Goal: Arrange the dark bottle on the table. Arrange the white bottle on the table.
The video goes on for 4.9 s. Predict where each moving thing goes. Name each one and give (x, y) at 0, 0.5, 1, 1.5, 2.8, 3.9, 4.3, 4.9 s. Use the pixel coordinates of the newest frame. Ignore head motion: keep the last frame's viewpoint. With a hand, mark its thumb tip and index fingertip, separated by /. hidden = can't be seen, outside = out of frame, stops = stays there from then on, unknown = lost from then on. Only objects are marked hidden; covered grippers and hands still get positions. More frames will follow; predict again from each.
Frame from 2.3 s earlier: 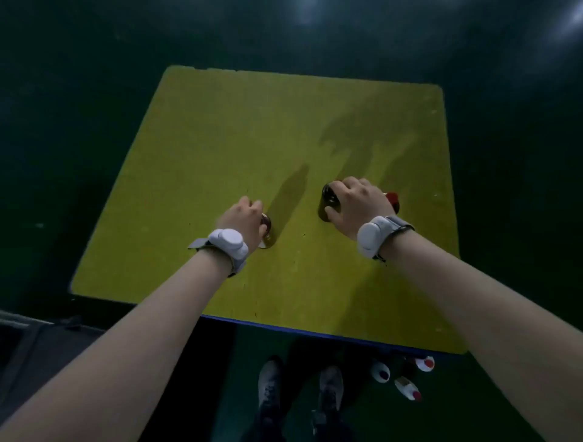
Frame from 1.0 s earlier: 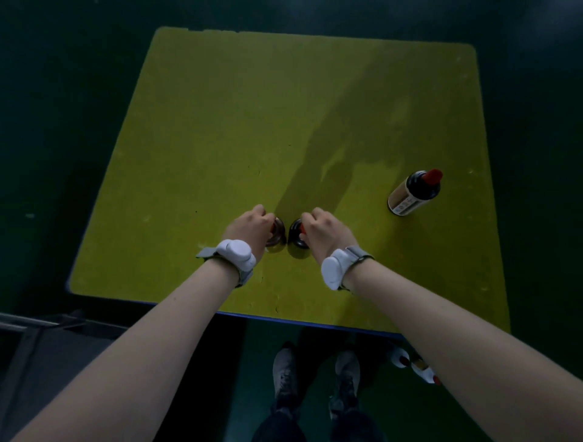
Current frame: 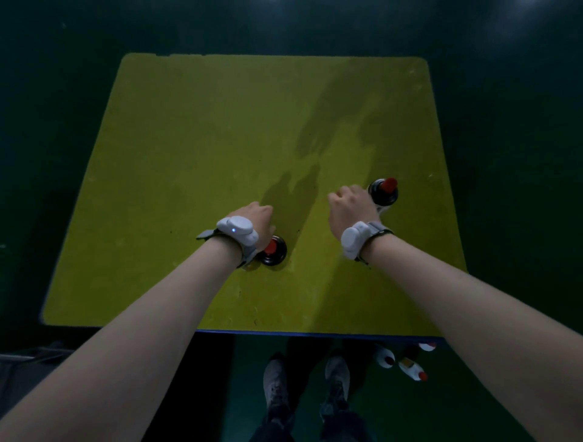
dark bottle with white label and red cap: (382, 194) (367, 209) (315, 251) (296, 253) (302, 251) stops
round white bottle with red cap: (385, 357) (385, 357) (385, 357) (385, 357) (385, 357) (388, 359) (392, 367) (423, 432)
small square white bottle with red cap: (413, 369) (413, 369) (413, 369) (413, 369) (413, 369) (412, 370) (419, 375) (455, 424)
left hand: (270, 223)/(264, 219) (295, 224)/(289, 224) (259, 256)/(245, 243) (237, 279)/(233, 261) (447, 383)/(439, 370) (389, 362)/(386, 356) (392, 368)/(388, 364) outside
right hand: (341, 209)/(338, 209) (382, 207)/(383, 202) (328, 241)/(328, 240) (304, 247)/(303, 247) (489, 375)/(492, 363) (422, 379)/(425, 377) (429, 384)/(433, 382) outside

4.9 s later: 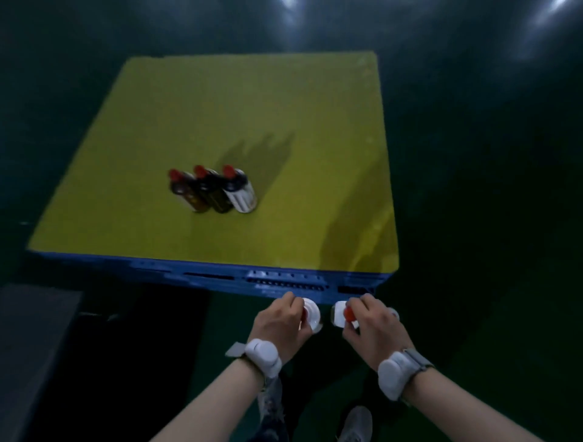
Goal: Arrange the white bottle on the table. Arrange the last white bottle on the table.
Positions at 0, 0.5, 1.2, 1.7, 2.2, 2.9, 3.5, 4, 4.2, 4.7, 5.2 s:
round white bottle with red cap: (309, 315) (193, 232) (189, 209) stops
small square white bottle with red cap: (343, 314) (232, 235) (207, 213) (210, 211) stops
white bottle with orange label and red cap: (388, 317) (388, 317) (388, 317) (388, 317) (388, 317) (388, 317) (390, 315) (375, 335) (375, 335) (374, 337) (398, 324)
left hand: (305, 323)/(297, 321) (183, 228)/(176, 226) (177, 195)/(170, 191) (175, 200)/(169, 186) (322, 235)/(324, 225) (397, 318)/(397, 313) (370, 315)/(372, 308) (370, 336)/(367, 326) (365, 345)/(360, 335) (372, 354)/(359, 340) (399, 340)/(394, 312)
right hand: (351, 330)/(354, 323) (217, 225)/(226, 222) (194, 196)/(200, 196) (202, 205)/(207, 195) (327, 234)/(333, 230) (420, 326)/(426, 323) (396, 326)/(395, 321) (383, 340)/(386, 331) (374, 351)/(380, 339) (372, 355)/(381, 341) (390, 336)/(401, 316)

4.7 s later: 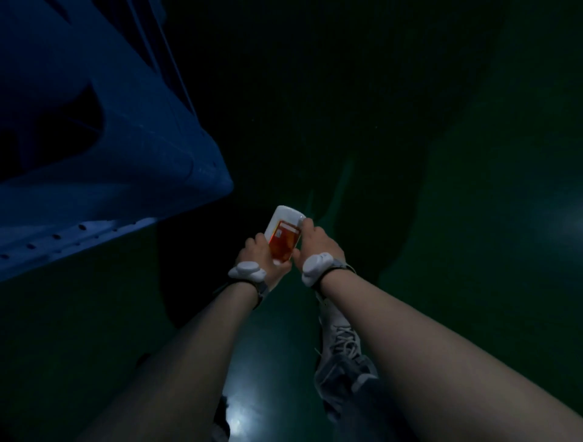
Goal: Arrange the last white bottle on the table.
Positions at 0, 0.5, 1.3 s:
white bottle with orange label and red cap: (283, 235) (260, 227) hidden
left hand: (295, 260)/(266, 245) (306, 276)/(257, 170) unknown
right hand: (297, 262)/(304, 227) (282, 256)/(298, 168) unknown

